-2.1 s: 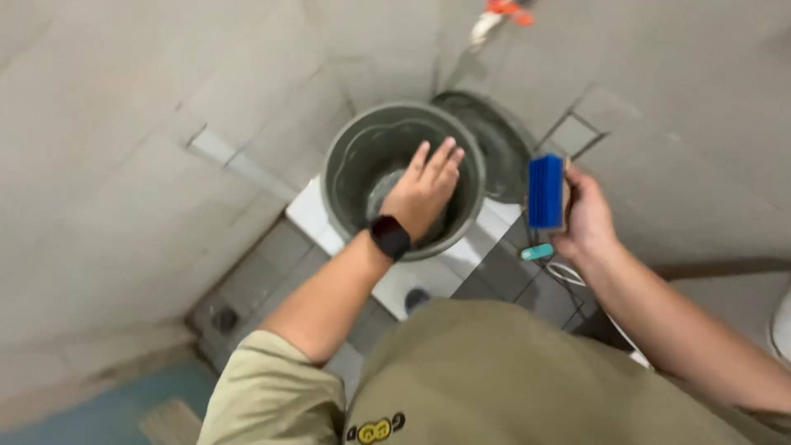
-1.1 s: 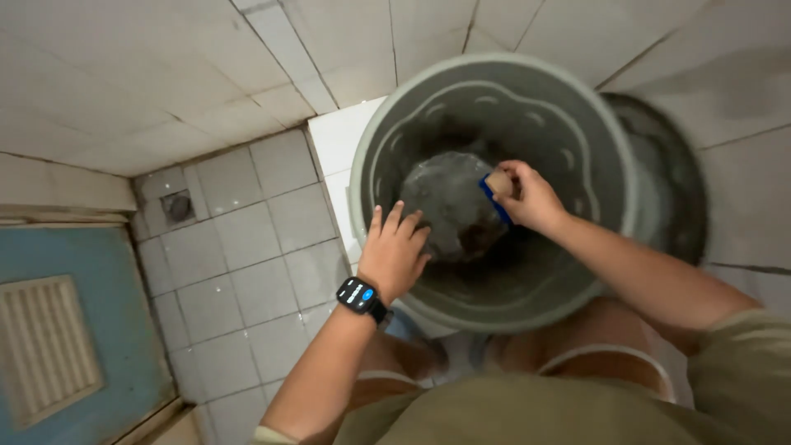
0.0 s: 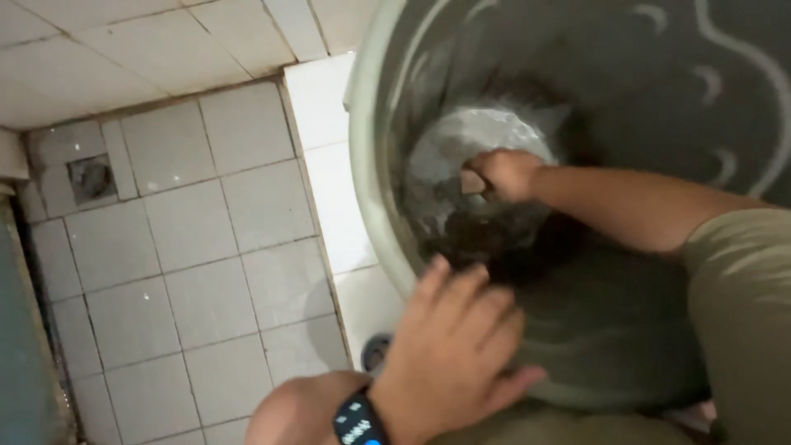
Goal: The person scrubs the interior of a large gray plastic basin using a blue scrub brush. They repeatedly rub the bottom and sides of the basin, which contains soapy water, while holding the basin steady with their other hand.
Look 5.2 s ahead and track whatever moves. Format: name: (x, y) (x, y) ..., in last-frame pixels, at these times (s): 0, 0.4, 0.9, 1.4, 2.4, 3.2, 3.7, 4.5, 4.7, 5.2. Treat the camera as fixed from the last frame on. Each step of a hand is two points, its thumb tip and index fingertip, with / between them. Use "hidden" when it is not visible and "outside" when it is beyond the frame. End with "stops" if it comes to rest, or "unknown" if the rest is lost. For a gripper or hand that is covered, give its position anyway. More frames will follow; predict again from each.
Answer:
blue scrub brush with wooden back: (475, 180) (451, 206) hidden hidden (514, 123) (496, 205) (455, 215) (485, 217) (515, 188) (433, 163)
left hand: (537, 367)/(522, 313) (437, 99)/(438, 6) (456, 96)/(500, 14) (458, 75)/outside (456, 75)/(499, 9) (444, 60)/outside (446, 59)/outside (450, 56)/outside (452, 60)/outside (414, 37)/outside
right hand: (491, 196)/(469, 172) (449, 216)/(436, 206) (417, 130)/(413, 128) (427, 136)/(422, 133) (517, 118)/(516, 114) (508, 209)/(495, 207) (455, 221)/(452, 212) (485, 224)/(479, 218) (524, 194)/(505, 191) (436, 169)/(425, 159)

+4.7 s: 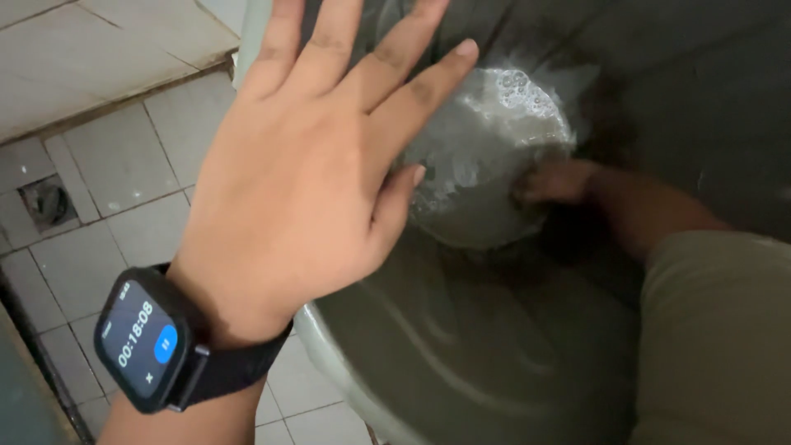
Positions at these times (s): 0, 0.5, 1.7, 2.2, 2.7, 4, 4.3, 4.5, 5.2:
blue scrub brush with wooden back: (526, 188) (427, 173) (506, 228) (475, 170) (477, 134) (418, 206) (470, 124) (432, 180) (467, 124)
large gray plastic basin: (538, 192) (538, 192) (542, 144) (541, 133) (533, 137) (516, 169) (511, 158) (507, 158) (516, 131)
left hand: (408, 163)/(464, 47) (346, 125)/outside (317, 351)/(263, 355) (335, 346)/(289, 336) (323, 345)/(280, 319) (305, 303)/(257, 293) (308, 309)/(257, 296) (301, 304)/(250, 295) (315, 297)/(274, 289)
right hand: (537, 194)/(514, 192) (431, 180)/(418, 168) (521, 263)/(515, 209) (482, 178)/(475, 147) (486, 133)/(477, 110) (434, 210)/(424, 190) (470, 119)/(467, 103) (446, 185)/(448, 178) (474, 127)/(465, 107)

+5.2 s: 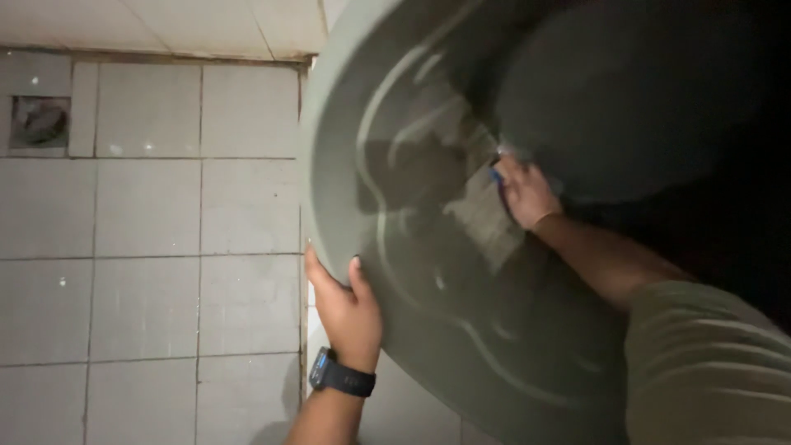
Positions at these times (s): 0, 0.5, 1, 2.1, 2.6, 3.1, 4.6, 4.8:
blue scrub brush with wooden back: (501, 177) (491, 171) (487, 183) (422, 250) (418, 298) (429, 306) (517, 187) (509, 191)
large gray plastic basin: (562, 179) (554, 192) (559, 205) (579, 206) (570, 215) (555, 217) (591, 238) (583, 233)
left hand: (353, 259)/(311, 240) (357, 261)/(314, 242) (358, 265)/(315, 245) (352, 260)/(309, 240) (354, 259)/(314, 239) (352, 256)/(313, 238) (381, 277)/(329, 217) (369, 252)/(312, 200)
right hand: (506, 180)/(503, 162) (505, 174)/(502, 166) (490, 180)/(495, 174) (436, 261)/(437, 241) (434, 316)/(414, 291) (428, 315)/(421, 299) (522, 186)/(523, 172) (514, 189)/(505, 184)

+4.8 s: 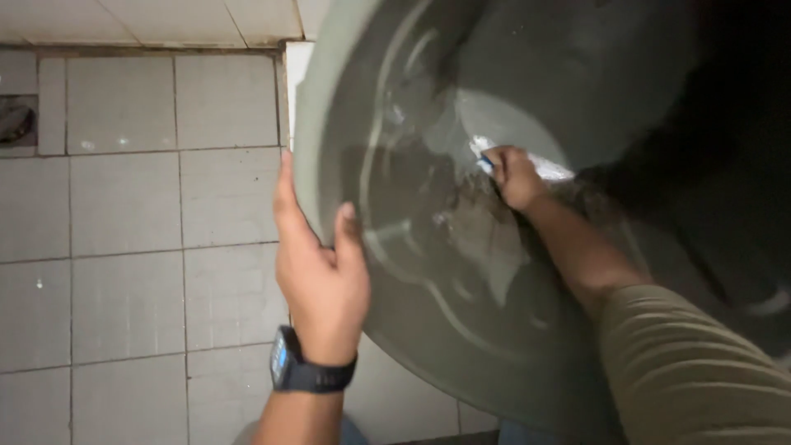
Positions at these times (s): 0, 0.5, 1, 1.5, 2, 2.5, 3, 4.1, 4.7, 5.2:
blue scrub brush with wooden back: (489, 164) (473, 163) (444, 215) (458, 209) (472, 186) (477, 184) (481, 187) (442, 222) (438, 220) (382, 217)
large gray plastic basin: (556, 173) (561, 172) (554, 176) (556, 185) (560, 185) (564, 189) (566, 174) (626, 169) (587, 144) (569, 158)
left hand: (344, 211)/(281, 159) (335, 204)/(276, 148) (342, 193)/(284, 148) (344, 201)/(287, 155) (350, 201)/(291, 157) (344, 206)/(284, 163) (341, 200)/(283, 157) (338, 185)/(279, 147) (353, 296)/(343, 290) (338, 282)/(341, 283)
right hand: (495, 162)/(486, 159) (481, 168)/(475, 157) (462, 215)/(452, 204) (469, 219)/(471, 209) (476, 200)/(474, 179) (477, 197)/(481, 179) (484, 194)/(480, 181) (456, 222)/(444, 207) (441, 217)/(442, 196) (379, 228)/(382, 197)

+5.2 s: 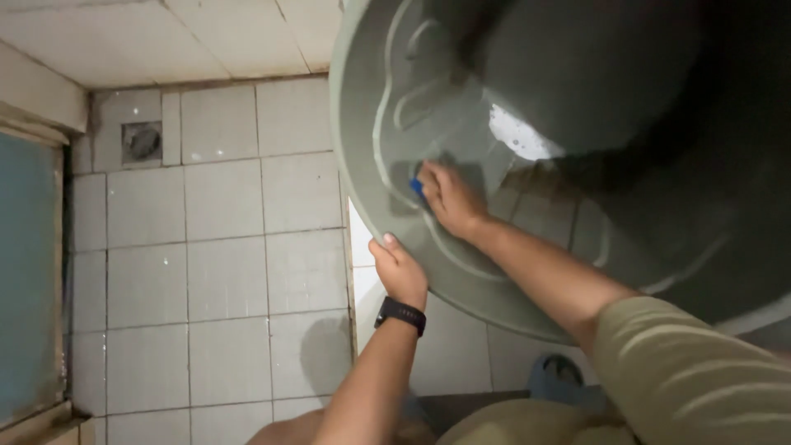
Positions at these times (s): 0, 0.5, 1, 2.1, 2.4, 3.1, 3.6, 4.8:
blue scrub brush with wooden back: (421, 187) (382, 177) (461, 205) (532, 161) (496, 191) (528, 167) (507, 191) (542, 167)
large gray plastic basin: (569, 130) (560, 143) (590, 148) (587, 166) (581, 161) (576, 169) stops
left hand: (389, 235)/(391, 238) (384, 235)/(391, 236) (398, 218)/(382, 217) (410, 197)/(388, 185) (404, 192)/(383, 181) (409, 203)/(389, 194) stops
right hand: (419, 194)/(421, 172) (387, 198)/(389, 163) (470, 213)/(468, 185) (539, 166)/(544, 148) (507, 202)/(504, 176) (534, 181)/(528, 171) (518, 204)/(517, 183) (546, 161)/(545, 168)

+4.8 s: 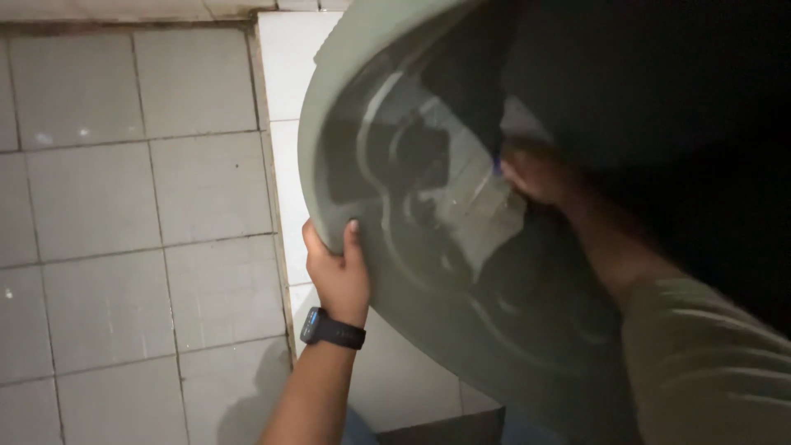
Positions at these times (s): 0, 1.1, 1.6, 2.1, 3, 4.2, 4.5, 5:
blue scrub brush with wooden back: (503, 163) (462, 191) (498, 148) (468, 126) (468, 187) (461, 201) (495, 182) (450, 252)
large gray plastic basin: (556, 179) (557, 200) (578, 214) (518, 188) (618, 185) (582, 198) (589, 204) (603, 197)
left hand: (355, 222)/(328, 210) (342, 186)/(311, 174) (314, 199)/(286, 191) (235, 233)/(185, 210) (429, 381)/(356, 321) (392, 367)/(457, 318) (411, 387)/(470, 326) (407, 387)/(477, 324)
right hand: (508, 157)/(506, 165) (461, 202)/(473, 175) (497, 155)/(499, 154) (479, 123)/(471, 119) (470, 175)/(482, 165) (473, 196)/(472, 199) (505, 184)/(496, 167) (473, 268)/(451, 240)

